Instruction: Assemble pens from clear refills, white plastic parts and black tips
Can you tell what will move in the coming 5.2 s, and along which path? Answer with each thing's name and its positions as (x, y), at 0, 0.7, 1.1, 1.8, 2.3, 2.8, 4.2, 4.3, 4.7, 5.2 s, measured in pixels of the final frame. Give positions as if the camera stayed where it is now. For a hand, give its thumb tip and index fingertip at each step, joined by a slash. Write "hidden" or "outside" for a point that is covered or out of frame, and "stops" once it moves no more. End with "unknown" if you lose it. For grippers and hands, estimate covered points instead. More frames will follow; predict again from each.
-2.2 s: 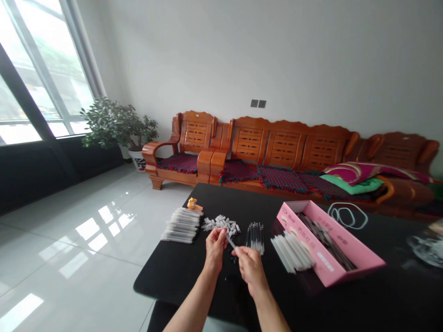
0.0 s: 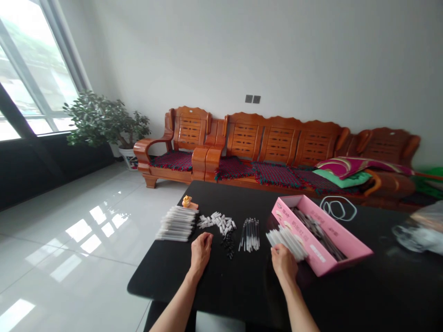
translucent white pen barrel: (276, 249) (255, 244) (250, 248) (252, 249) (252, 249) (252, 248) (273, 228) (272, 228) (261, 232) (256, 243)
clear ink refill: hidden hidden hidden (243, 235) (243, 235) (235, 224) (240, 238) (240, 238) (241, 240) hidden
left hand: (212, 235)/(214, 238) (212, 236)/(214, 239) (215, 240)/(217, 239) (240, 245)/(240, 243) (234, 239)/(235, 240) (227, 233)/(228, 234) (233, 242)/(233, 243) (233, 242)/(233, 243) (239, 241)/(236, 241) (216, 238)/(218, 238)
right hand: (274, 248)/(272, 251) (254, 245)/(255, 250) (248, 248)/(249, 255) (251, 249)/(250, 255) (251, 249)/(251, 255) (250, 249)/(250, 254) (266, 228)/(270, 229) (266, 228)/(269, 229) (255, 233)/(257, 233) (254, 245)/(254, 243)

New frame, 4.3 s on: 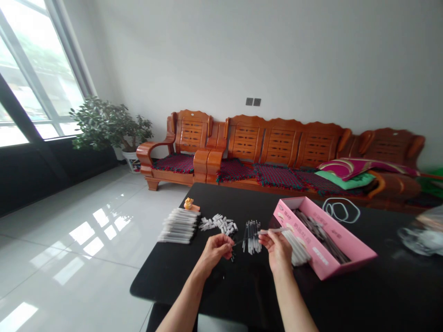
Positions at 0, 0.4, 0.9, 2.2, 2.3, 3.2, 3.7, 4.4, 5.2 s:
translucent white pen barrel: (273, 231) (262, 234) (257, 246) (252, 248) stops
left hand: (234, 245)/(234, 245) (240, 243)/(238, 243) (218, 241)/(219, 240) (234, 249)/(232, 248) (236, 252)/(234, 250) (235, 252)/(235, 251) (237, 252)/(236, 250) (237, 249)/(236, 254) (235, 243)/(235, 253)
right hand: (267, 231)/(270, 231) (256, 235)/(258, 236) (255, 248)/(256, 246) (248, 248)/(249, 248) stops

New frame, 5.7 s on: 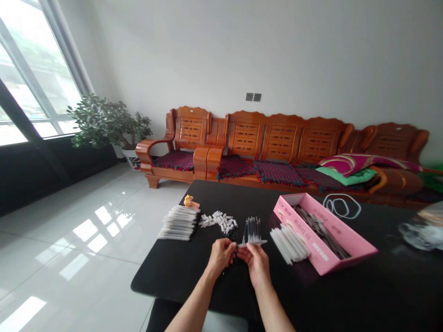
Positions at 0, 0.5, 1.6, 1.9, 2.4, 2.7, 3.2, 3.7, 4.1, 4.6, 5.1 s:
translucent white pen barrel: (252, 243) (252, 243) (252, 244) (252, 243) (251, 245) (247, 245) (246, 245) (233, 242) (233, 243) (233, 244) (232, 240)
small black pen tip: (237, 246) (237, 246) (237, 247) (238, 247) (235, 249) (237, 258) hidden hidden hidden hidden hidden
white plastic pen cap: hidden hidden hidden hidden hidden (216, 223) (219, 225) (221, 226) stops
left hand: (235, 241)/(235, 251) (237, 244)/(235, 250) (236, 246)/(236, 250) (236, 244)/(236, 247) (223, 227)/(222, 227) (217, 230)/(220, 227) (217, 233)/(220, 234) (223, 226)/(223, 226) (227, 226)/(226, 227) (227, 225)/(226, 232) (225, 222)/(225, 229)
right hand: (247, 243)/(248, 245) (247, 243)/(248, 245) (246, 243)/(248, 245) (247, 243)/(249, 245) (246, 244)/(248, 247) (245, 245)/(245, 247) (247, 243)/(241, 245) (238, 247)/(232, 248) (236, 247)/(231, 249) (234, 247)/(232, 255) (236, 241)/(233, 250)

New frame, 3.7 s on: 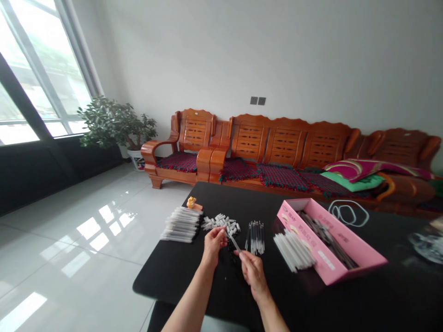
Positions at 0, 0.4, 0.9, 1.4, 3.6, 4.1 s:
translucent white pen barrel: (236, 246) (236, 247) (235, 248) (235, 244) (187, 216) hidden
left hand: (226, 229)/(226, 229) (230, 230)/(229, 230) (230, 229)/(229, 236) (228, 225)/(228, 232) (190, 219)/(190, 214) (219, 236)/(220, 233)
right hand: (241, 252)/(235, 252) (239, 252)/(234, 254) (237, 252)/(234, 260) (239, 246)/(236, 254) outside/(272, 303) (295, 255)/(294, 257)

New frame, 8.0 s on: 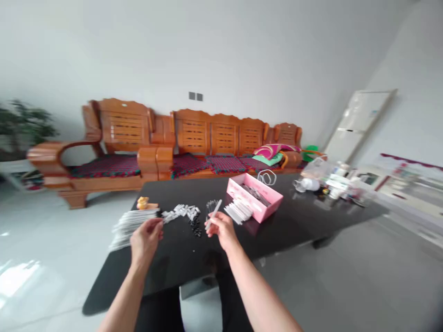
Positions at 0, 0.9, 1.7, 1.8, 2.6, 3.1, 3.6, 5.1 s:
translucent white pen barrel: (214, 214) (224, 212) (225, 208) (223, 209) (219, 211) (219, 211) (217, 201) (215, 203)
clear ink refill: hidden hidden hidden hidden (207, 216) (206, 214) (196, 203) (205, 208)
left hand: (163, 222)/(163, 220) (183, 220)/(183, 220) (190, 218)/(191, 217) (186, 219)/(188, 218) (207, 222)/(207, 222) (202, 217)/(203, 218) (192, 215)/(194, 216) (192, 211)/(192, 213)
right hand: (211, 218)/(210, 217) (219, 213)/(219, 217) (223, 210)/(222, 208) (222, 211)/(220, 209) (219, 210)/(215, 210) (219, 211)/(216, 211) (215, 203)/(214, 203) (213, 205)/(211, 204)

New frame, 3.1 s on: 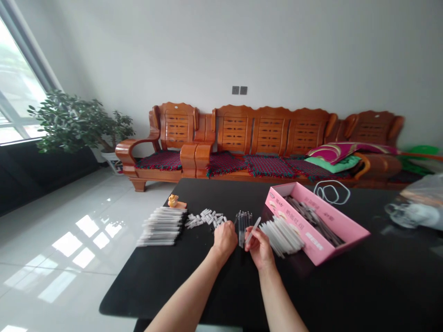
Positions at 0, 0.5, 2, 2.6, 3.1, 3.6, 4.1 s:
translucent white pen barrel: (253, 231) (252, 216) (248, 218) (250, 218) (249, 218) (241, 221) (241, 222)
clear ink refill: (236, 227) (225, 213) (235, 221) hidden hidden hidden hidden
left hand: (231, 231)/(232, 231) (219, 227)/(221, 227) (219, 221)/(220, 224) (227, 237)/(229, 236) (226, 238)/(227, 239) (222, 223)/(221, 224) (223, 224)/(222, 226)
right hand: (253, 230)/(249, 229) (248, 219)/(247, 217) (245, 220)/(243, 218) (248, 219)/(246, 216) (247, 219)/(245, 217) (238, 221)/(236, 220) (236, 222)/(235, 221)

